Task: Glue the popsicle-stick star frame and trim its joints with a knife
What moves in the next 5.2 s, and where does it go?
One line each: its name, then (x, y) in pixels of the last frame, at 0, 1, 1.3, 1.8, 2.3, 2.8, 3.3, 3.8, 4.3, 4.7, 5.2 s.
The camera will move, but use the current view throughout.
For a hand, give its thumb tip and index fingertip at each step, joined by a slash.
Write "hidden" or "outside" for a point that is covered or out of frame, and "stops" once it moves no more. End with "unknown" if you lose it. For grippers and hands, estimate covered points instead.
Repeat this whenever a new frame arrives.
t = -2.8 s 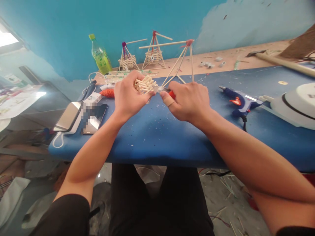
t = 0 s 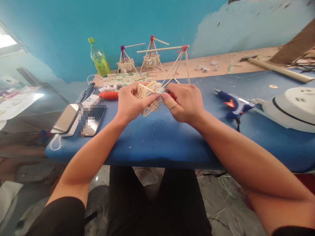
wooden stick star frame: (149, 96) (150, 98) (151, 100) (155, 102) (157, 87) (148, 93) (151, 103) (149, 106) (148, 106) (151, 114) (151, 102)
orange utility knife: (168, 94) (189, 70) (172, 90) (181, 85) (191, 76) (175, 90) (171, 95) (172, 98) (173, 98) (187, 76) (167, 95)
left hand: (162, 96)/(152, 89) (160, 93)/(151, 90) (164, 98)/(155, 92) (165, 97)/(157, 93) (162, 95)/(156, 88) (151, 81)/(145, 84) (161, 95)/(152, 95) (160, 98)/(151, 102) (157, 100)/(150, 103) (161, 108)/(157, 109) (159, 94)/(153, 93)
right hand: (159, 94)/(167, 101) (184, 74)/(185, 86) (156, 93)/(162, 90) (161, 87)/(164, 91) (168, 74)/(178, 83) (157, 92)/(175, 100) (164, 100)/(176, 102) (166, 102)/(177, 104) (166, 102)/(175, 104) (181, 81)/(190, 88) (162, 97)/(176, 101)

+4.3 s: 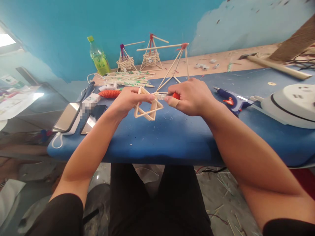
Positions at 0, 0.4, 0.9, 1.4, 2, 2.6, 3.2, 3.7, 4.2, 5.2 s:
wooden stick star frame: (148, 104) (151, 112) (151, 100) (151, 102) (150, 101) (151, 100) (149, 101) (150, 104) (152, 108) (147, 86)
orange utility knife: (172, 96) (186, 74) (167, 94) (169, 94) (172, 93) (172, 92) (171, 94) (180, 83) (176, 91) (168, 93)
left hand: (157, 98)/(151, 101) (161, 106)/(157, 107) (159, 92)/(152, 91) (163, 91)/(153, 95) (160, 91)/(152, 93) (159, 90)/(151, 93) (158, 92)/(149, 97) (159, 95)/(153, 101) (162, 101)/(154, 105) (158, 94)/(146, 74)
right hand: (166, 100)/(175, 102) (180, 79)/(190, 86) (162, 95)/(176, 99) (162, 95)/(173, 100) (161, 94)/(171, 99) (161, 93)/(169, 98) (160, 96)/(172, 100) (162, 93)/(167, 88) (162, 96)/(166, 99) (160, 94)/(171, 98)

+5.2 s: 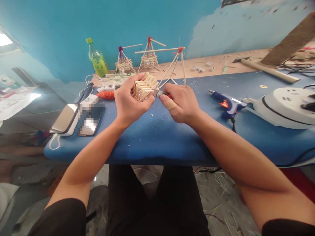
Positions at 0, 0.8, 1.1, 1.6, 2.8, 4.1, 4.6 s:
orange utility knife: (165, 95) (163, 95) (163, 94) (163, 95) (163, 94) (163, 94) (183, 73)
right hand: (157, 96)/(168, 100) (156, 95)/(170, 102) (156, 94)/(171, 101) (156, 94)/(170, 102) (157, 94)/(171, 101) (158, 93)/(172, 100) (174, 74)/(184, 89)

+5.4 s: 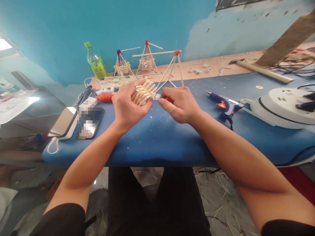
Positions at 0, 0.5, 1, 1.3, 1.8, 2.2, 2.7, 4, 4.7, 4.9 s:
wooden stick star frame: (143, 92) (143, 93) (143, 92) (144, 92) (144, 93) (142, 92) (147, 100) (146, 110) (152, 96) (152, 95)
orange utility knife: (165, 98) (164, 97) (173, 80) (162, 96) (163, 98) (165, 96) (164, 95) (174, 79) (181, 84) (181, 84)
left hand: (149, 100)/(144, 81) (148, 101)/(144, 80) (150, 99)/(143, 80) (149, 99)/(144, 80) (150, 102)/(146, 80) (150, 101)/(144, 80) (154, 99)/(147, 90) (155, 105)/(150, 104) (151, 89)/(150, 88) (153, 87)/(149, 91)
right hand: (156, 100)/(168, 104) (156, 98)/(167, 103) (167, 84)/(180, 93) (156, 99)/(170, 104) (155, 99)/(169, 105) (156, 98)/(169, 103) (161, 96)/(174, 102) (169, 81)/(177, 91) (163, 88)/(164, 91) (164, 86)/(166, 91)

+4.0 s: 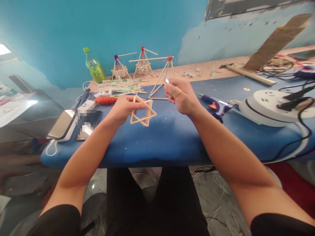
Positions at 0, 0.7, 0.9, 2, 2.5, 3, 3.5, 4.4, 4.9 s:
wooden stick star frame: (143, 111) (148, 99) (148, 97) (141, 96) (141, 97) (145, 103) (145, 103) (138, 95) (139, 95)
orange utility knife: (168, 83) (174, 87) (174, 87) (157, 98) (161, 97) (181, 80) (173, 95) (158, 101) (158, 100)
left hand: (151, 107)/(146, 106) (146, 92)/(146, 91) (148, 90)/(145, 94) (146, 98)/(139, 86) (146, 98)/(140, 88) (146, 98)/(142, 92) (157, 104)/(145, 95) (148, 99)/(137, 87) (146, 100)/(138, 89)
right hand: (163, 84)/(171, 93) (158, 91)/(159, 94) (159, 89)/(161, 93) (152, 100)/(163, 104) (152, 98)/(164, 103) (173, 73)/(174, 88) (150, 99)/(155, 100) (148, 104)/(161, 107) (149, 103)/(161, 107)

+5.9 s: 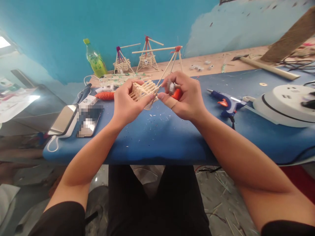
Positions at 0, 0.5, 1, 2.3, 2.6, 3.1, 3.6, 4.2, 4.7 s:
wooden stick star frame: (144, 94) (148, 94) (147, 101) (146, 109) (145, 108) (146, 108) (143, 110) (147, 107) (146, 106)
orange utility knife: (175, 92) (177, 89) (176, 85) (169, 98) (171, 96) (167, 101) (167, 100) (182, 89) (183, 82)
left hand: (158, 96)/(145, 86) (152, 99)/(148, 86) (155, 92)/(145, 91) (151, 97)/(144, 101) (149, 97)/(144, 101) (151, 96)/(145, 102) (148, 99)/(145, 102) (150, 93)/(147, 100) (154, 92)/(147, 100)
right hand: (156, 96)/(164, 93) (162, 92)/(168, 94) (163, 93)/(168, 91) (155, 102)/(168, 103) (159, 97)/(170, 101) (153, 104)/(168, 106) (154, 104)/(168, 105) (155, 98)/(165, 92) (162, 86)/(165, 89)

